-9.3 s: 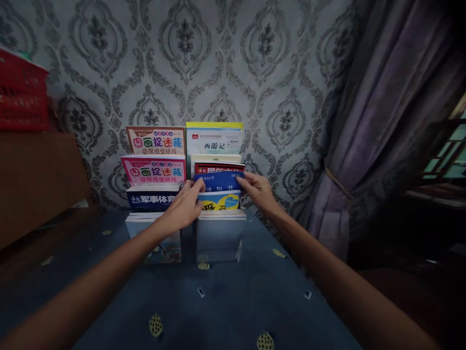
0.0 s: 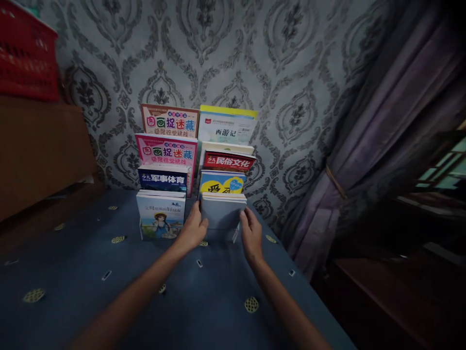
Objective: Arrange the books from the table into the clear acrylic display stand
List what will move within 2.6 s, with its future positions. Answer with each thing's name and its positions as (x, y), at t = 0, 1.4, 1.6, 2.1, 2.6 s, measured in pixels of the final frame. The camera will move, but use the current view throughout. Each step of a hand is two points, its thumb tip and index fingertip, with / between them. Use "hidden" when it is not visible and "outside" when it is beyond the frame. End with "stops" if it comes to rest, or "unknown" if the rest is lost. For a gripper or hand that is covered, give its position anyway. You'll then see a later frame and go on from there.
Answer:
left hand: (207, 219)/(201, 199) (205, 224)/(197, 202) (204, 228)/(198, 205) (209, 197)/(197, 174) unknown
right hand: (242, 211)/(239, 203) (233, 214)/(237, 203) (234, 212)/(238, 199) (242, 187)/(242, 178) (236, 191)/(236, 183)

